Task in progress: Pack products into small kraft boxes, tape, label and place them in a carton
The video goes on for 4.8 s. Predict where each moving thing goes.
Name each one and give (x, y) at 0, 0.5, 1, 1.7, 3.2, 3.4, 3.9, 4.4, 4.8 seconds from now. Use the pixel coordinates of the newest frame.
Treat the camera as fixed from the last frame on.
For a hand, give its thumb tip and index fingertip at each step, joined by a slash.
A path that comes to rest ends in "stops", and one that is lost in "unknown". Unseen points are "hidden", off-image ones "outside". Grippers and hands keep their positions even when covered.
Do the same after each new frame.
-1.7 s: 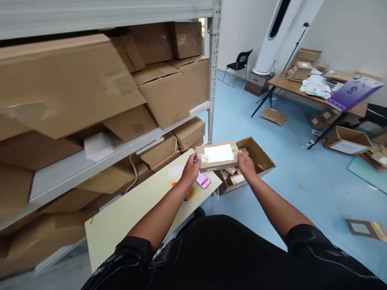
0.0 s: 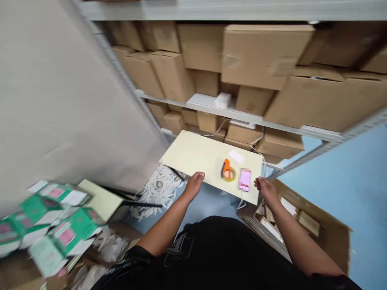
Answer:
green and white product box: (58, 193) (58, 193) (58, 193) (58, 193) (39, 191) (49, 189) (89, 173) (137, 163) (176, 153)
left hand: (203, 174)/(205, 177) (119, 197)/(126, 197) (86, 209)/(90, 209) (65, 203)/(52, 204) (47, 197)/(34, 197) (45, 196)/(39, 192) (78, 183)/(96, 177) (126, 172)/(136, 172) (170, 157)/(172, 157)
right hand: (257, 177)/(255, 180) (178, 169)/(181, 172) (132, 164)/(138, 167) (101, 174)/(109, 177) (84, 180)/(92, 182) (63, 176)/(66, 184) (86, 162)/(88, 170) (133, 158)/(142, 154) (171, 159)/(178, 149)

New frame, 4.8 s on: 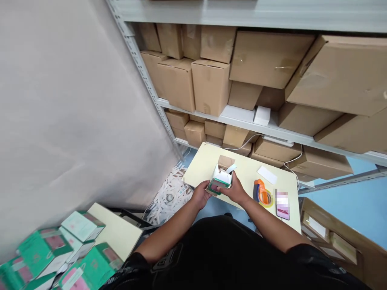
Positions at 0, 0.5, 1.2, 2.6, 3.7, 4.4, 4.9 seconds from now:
green and white product box: (221, 177) (227, 173) (231, 168) (229, 170) (232, 178) stops
pale blue bottle: hidden hidden hidden (231, 166) (227, 145) (236, 138) (242, 143)
left hand: (210, 181)/(212, 180) (224, 167)/(228, 169) (231, 167)/(231, 162) (233, 172)/(231, 166) (217, 133)/(220, 129) (237, 136)/(238, 137) (246, 141)/(243, 131)
right hand: (219, 187)/(223, 173) (231, 178)/(232, 169) (232, 166)/(233, 161) (234, 171)/(232, 166) (242, 172)/(242, 163) (240, 148)/(241, 142) (237, 155)/(245, 151)

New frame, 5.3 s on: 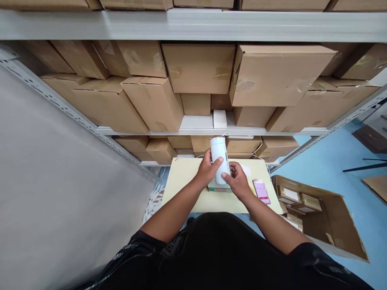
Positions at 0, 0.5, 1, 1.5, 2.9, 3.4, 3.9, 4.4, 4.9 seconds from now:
green and white product box: (218, 187) (218, 187) (218, 187) (218, 187) (218, 187) (226, 184) (224, 185) (216, 189) (217, 188)
pale blue bottle: (220, 160) (220, 160) (214, 159) (213, 158) (221, 165) (252, 171) (265, 180) (232, 172) (223, 181)
left hand: (222, 158)/(218, 152) (222, 156)/(218, 149) (212, 153)/(214, 149) (212, 156)/(212, 149) (222, 169)/(221, 157) (230, 182)/(228, 167) (225, 190)/(228, 178) (214, 194)/(216, 179) (214, 194)/(214, 179)
right hand: (221, 174)/(225, 166) (223, 172)/(224, 167) (218, 173)/(217, 167) (222, 170)/(217, 166) (223, 177)/(223, 166) (251, 171)/(251, 167) (267, 176)/(265, 174) (232, 174)/(234, 165) (220, 188)/(222, 175)

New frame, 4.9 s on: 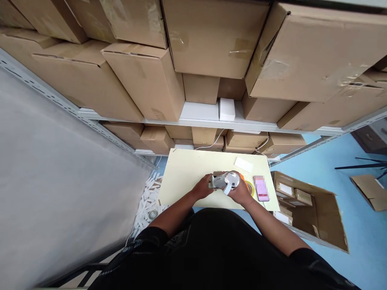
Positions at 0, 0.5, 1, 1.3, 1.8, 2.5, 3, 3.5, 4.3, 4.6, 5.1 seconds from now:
green and white product box: (216, 182) (218, 181) (222, 184) (220, 184) (218, 182) (221, 183) (219, 182) (219, 183) (217, 183) (218, 182) (208, 178)
left hand: (215, 191)/(215, 176) (216, 192)/(215, 173) (226, 194)/(232, 174) (218, 188)/(228, 177) (216, 185)/(225, 175) (216, 190)/(223, 176) (216, 191)/(222, 175) (215, 184)/(217, 177) (216, 196)/(214, 178) (216, 190)/(214, 177) (204, 185)/(200, 173)
right hand: (223, 188)/(226, 174) (221, 188)/(221, 173) (222, 188)/(221, 173) (222, 191)/(220, 173) (222, 185)/(222, 174) (222, 193)/(222, 175) (221, 192)/(222, 175) (222, 187)/(222, 176) (225, 190)/(220, 176) (221, 185)/(222, 174) (206, 179)/(207, 173)

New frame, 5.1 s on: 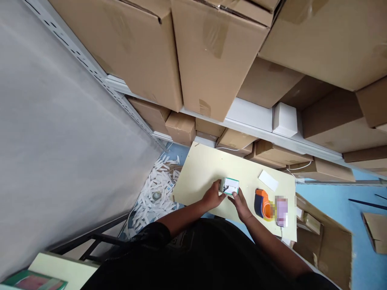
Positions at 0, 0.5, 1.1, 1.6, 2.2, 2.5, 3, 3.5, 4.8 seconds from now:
green and white product box: (230, 187) (204, 150) stops
right hand: (233, 192)/(232, 183) (201, 160)/(205, 149) (203, 162)/(208, 154) (219, 188)/(218, 183) (199, 244)/(198, 233) outside outside unknown

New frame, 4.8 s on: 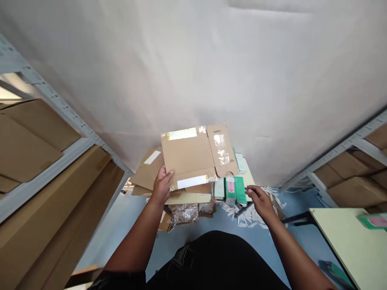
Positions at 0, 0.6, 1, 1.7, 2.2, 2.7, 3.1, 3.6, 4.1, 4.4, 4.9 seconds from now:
folding kraft box with tape strips: (197, 155) (369, 227) outside outside outside outside outside outside outside outside outside
left hand: (174, 170)/(172, 163) (330, 211)/(319, 197) (382, 227)/(380, 214) outside outside outside outside outside outside outside outside
right hand: (249, 190)/(247, 188) outside outside outside outside outside outside outside outside outside outside

